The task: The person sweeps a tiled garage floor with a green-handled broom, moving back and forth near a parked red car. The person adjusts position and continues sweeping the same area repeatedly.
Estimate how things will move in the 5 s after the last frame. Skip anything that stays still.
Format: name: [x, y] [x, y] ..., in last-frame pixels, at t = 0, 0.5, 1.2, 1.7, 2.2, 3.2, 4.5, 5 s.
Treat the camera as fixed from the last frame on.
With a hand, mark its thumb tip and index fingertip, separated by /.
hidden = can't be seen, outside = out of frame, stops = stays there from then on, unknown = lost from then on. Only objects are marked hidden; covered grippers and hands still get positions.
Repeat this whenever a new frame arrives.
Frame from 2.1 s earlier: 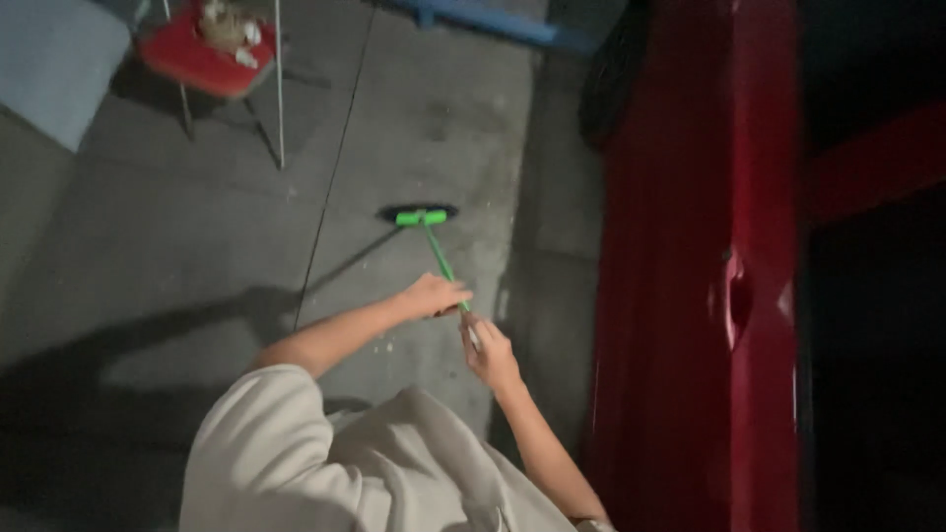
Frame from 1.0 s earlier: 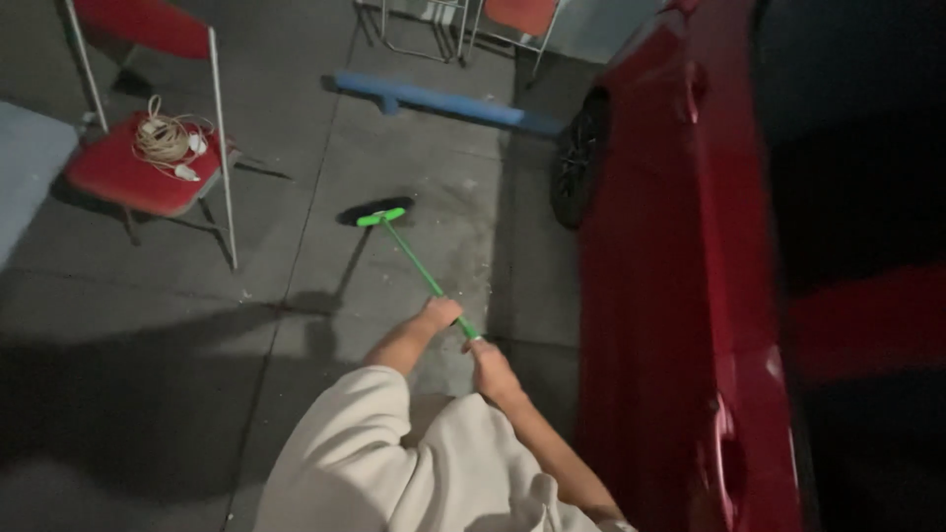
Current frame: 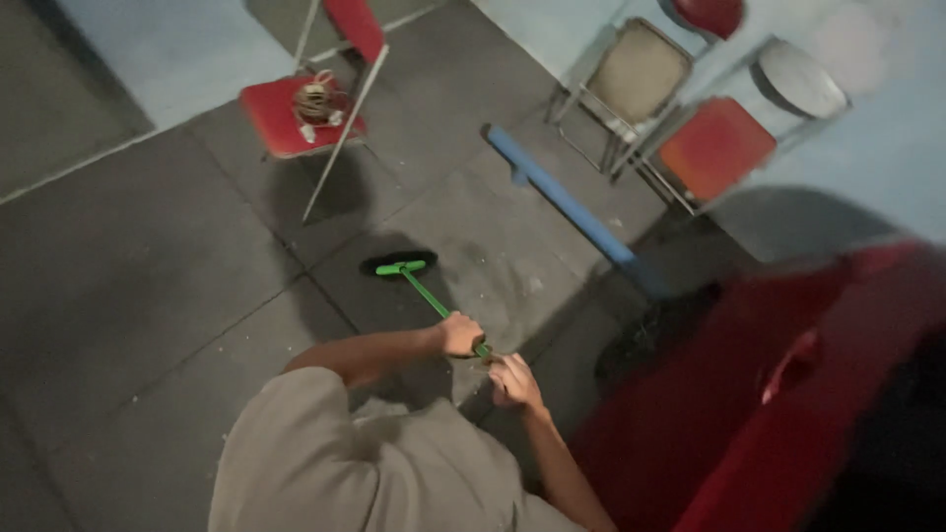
green-handled broom: [433, 301] [411, 284] [347, 322] [268, 345] [115, 409] outside outside outside
left hand: [480, 356]/[474, 347] [441, 324]/[443, 317] [399, 355]/[405, 354] [340, 351]/[340, 352] [242, 372]/[238, 362] [87, 434]/[92, 432] outside outside
right hand: [483, 376]/[481, 371] [455, 343]/[452, 346] [410, 381]/[414, 384] [334, 386]/[337, 391] [240, 410]/[244, 406] [107, 422]/[101, 426] outside outside

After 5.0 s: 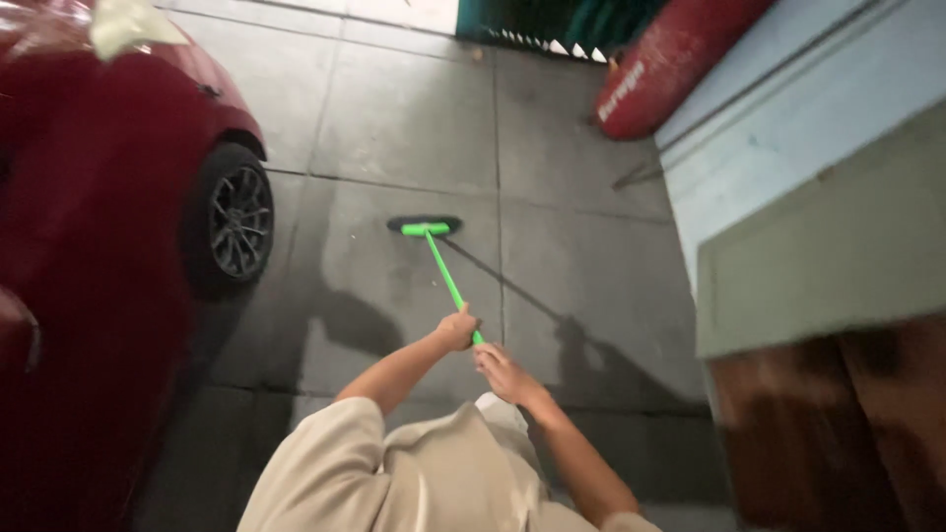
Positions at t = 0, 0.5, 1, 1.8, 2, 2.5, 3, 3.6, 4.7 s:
green-handled broom: [449, 281] [426, 232] [463, 210] [501, 157] [507, 146] [535, 103] [532, 77] [515, 62] [517, 83]
left hand: [473, 342]/[481, 329] [437, 295]/[451, 277] [484, 257]/[492, 245] [524, 212]/[528, 192] [532, 200]/[535, 188] [558, 151]/[552, 150] [554, 126]/[557, 116] [549, 96]/[545, 93] [538, 109]/[532, 102]
right hand: [477, 367]/[477, 366] [442, 311]/[437, 311] [497, 265]/[503, 267] [532, 211]/[528, 207] [549, 206]/[546, 203] [577, 148]/[566, 146] [577, 125]/[573, 127] [574, 101]/[572, 99] [591, 67]/[590, 70]

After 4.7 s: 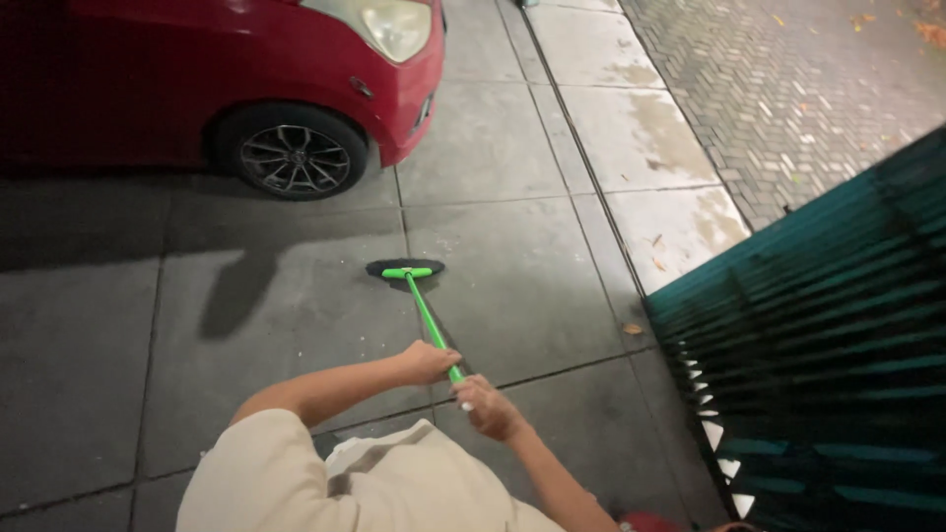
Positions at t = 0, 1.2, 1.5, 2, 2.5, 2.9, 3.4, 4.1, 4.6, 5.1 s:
green-handled broom: [430, 322] [239, 308] [187, 324] [111, 324] outside outside outside outside outside outside
left hand: [450, 374]/[458, 364] [296, 345]/[299, 336] [252, 366]/[255, 348] [214, 348]/[193, 339] [116, 337]/[101, 339] [61, 365]/[41, 351] outside outside outside outside
right hand: [460, 404]/[460, 405] [311, 369]/[296, 375] [255, 381]/[253, 391] [201, 354]/[183, 370] [146, 338]/[125, 351] [78, 339]/[50, 363] outside outside outside outside

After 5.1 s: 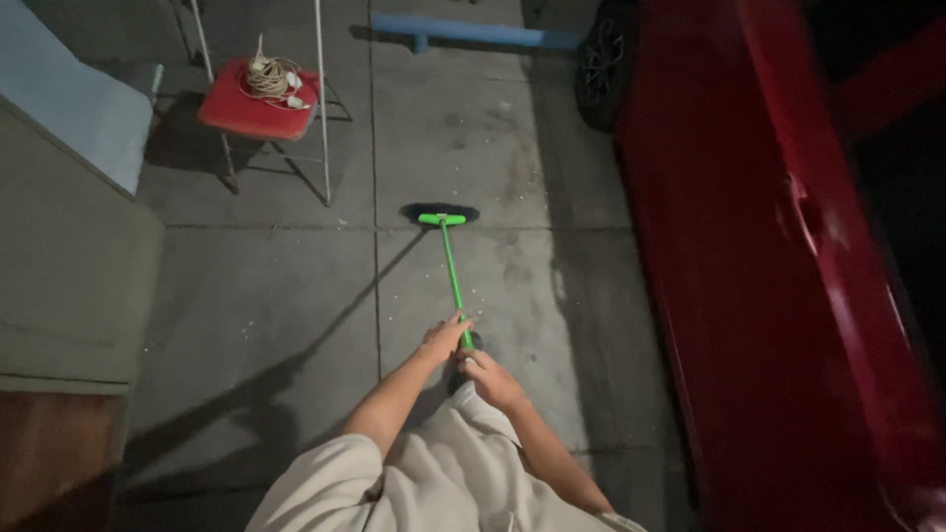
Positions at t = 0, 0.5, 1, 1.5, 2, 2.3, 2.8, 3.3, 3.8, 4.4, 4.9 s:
green-handled broom: [454, 281] [465, 219] [464, 170] [472, 142] [441, 103] [437, 81] [436, 109] [468, 142] [534, 222] [511, 374] [494, 385]
left hand: [485, 318]/[471, 304] [465, 278]/[484, 266] [488, 190]/[475, 193] [500, 191]/[502, 189] [450, 158]/[459, 159] [462, 123]/[456, 129] [439, 142]/[461, 127] [466, 171]/[474, 168] [538, 259]/[533, 259] [489, 406]/[501, 406] [465, 413]/[475, 417]
right hand: [470, 366]/[459, 370] [482, 298]/[478, 303] [488, 234]/[490, 237] [507, 181]/[502, 179] [465, 156]/[462, 152] [462, 105]/[468, 103] [451, 145]/[457, 149] [470, 192]/[480, 190] [506, 235]/[526, 229] [496, 379]/[498, 374] [455, 415]/[449, 411]

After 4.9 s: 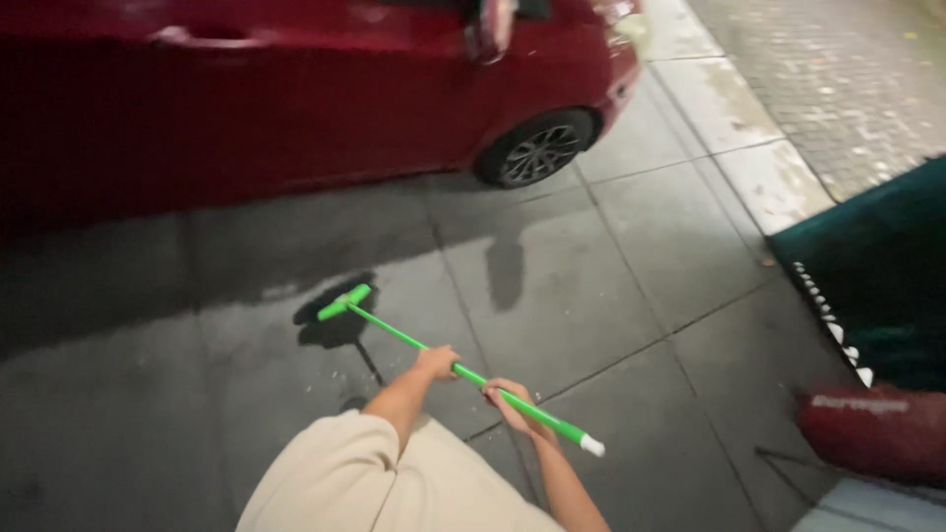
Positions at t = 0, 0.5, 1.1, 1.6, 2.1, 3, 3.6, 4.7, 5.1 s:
green-handled broom: [438, 356] [277, 349] [323, 322] [466, 293] [355, 321] [369, 328] [439, 315] [304, 387] [400, 334]
left hand: [463, 377]/[459, 367] [301, 335]/[293, 342] [326, 311]/[326, 325] [466, 293]/[471, 282] [363, 327]/[356, 307] [383, 342]/[385, 343] [438, 325]/[441, 325] [309, 396]/[312, 394] [406, 327]/[400, 337]
right hand: [487, 387]/[482, 393] [305, 351]/[307, 355] [334, 309]/[345, 323] [463, 293]/[461, 289] [380, 320]/[377, 327] [386, 321]/[380, 325] [452, 321]/[445, 322] [335, 382]/[328, 383] [418, 341]/[421, 345]

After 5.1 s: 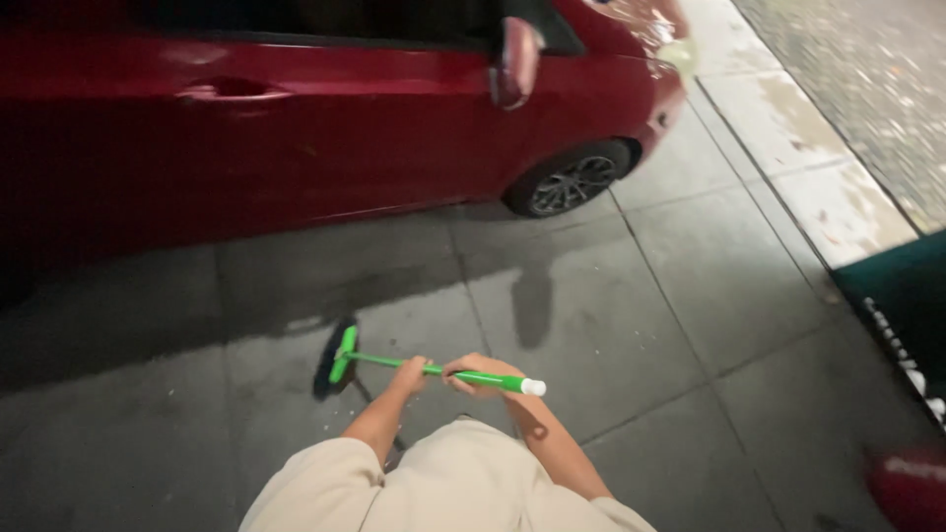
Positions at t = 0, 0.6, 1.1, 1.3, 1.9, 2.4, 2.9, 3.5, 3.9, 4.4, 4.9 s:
green-handled broom: [429, 369] [469, 353] [348, 396] [298, 452] [326, 410] [439, 349] [476, 366] [271, 475] [296, 442] [434, 355] [471, 366]
left hand: [435, 359]/[430, 368] [475, 358]/[477, 346] [356, 402]/[352, 390] [308, 455]/[300, 431] [334, 411]/[325, 384] [445, 335]/[443, 348] [470, 363]/[469, 363] [278, 478]/[276, 471] [297, 448]/[300, 449] [433, 341]/[438, 352] [485, 376]/[483, 348]
right hand: [445, 382]/[447, 386] [482, 377]/[478, 375] [368, 401]/[361, 404] [331, 456]/[331, 461] [347, 425]/[343, 427] [440, 374]/[434, 376] [494, 383]/[487, 386] [297, 480]/[293, 485] [318, 452]/[315, 454] [439, 382]/[431, 378] [471, 391]/[467, 393]

